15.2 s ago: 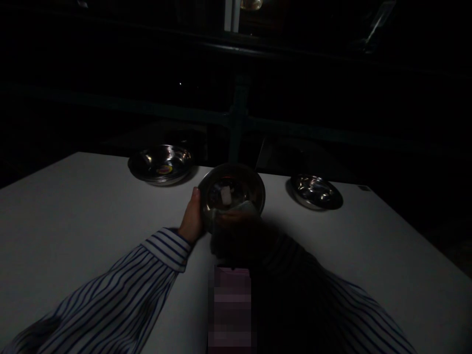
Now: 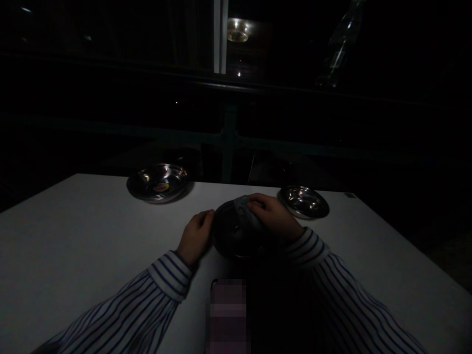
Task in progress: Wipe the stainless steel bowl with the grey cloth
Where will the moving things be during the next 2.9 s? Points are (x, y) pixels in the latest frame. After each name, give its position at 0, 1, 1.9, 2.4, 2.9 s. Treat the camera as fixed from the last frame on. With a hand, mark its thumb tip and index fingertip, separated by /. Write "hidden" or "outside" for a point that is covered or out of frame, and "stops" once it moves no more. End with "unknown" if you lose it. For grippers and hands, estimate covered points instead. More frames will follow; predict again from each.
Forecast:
grey cloth: (249, 212) (229, 216) (237, 223) (230, 229) (223, 234)
left hand: (216, 210)/(218, 215) (215, 202)/(212, 196) (218, 211)/(218, 215) (216, 211)/(221, 220) (210, 218)/(217, 219)
right hand: (247, 204)/(239, 203) (233, 221)/(226, 203) (244, 226)/(239, 220) unknown

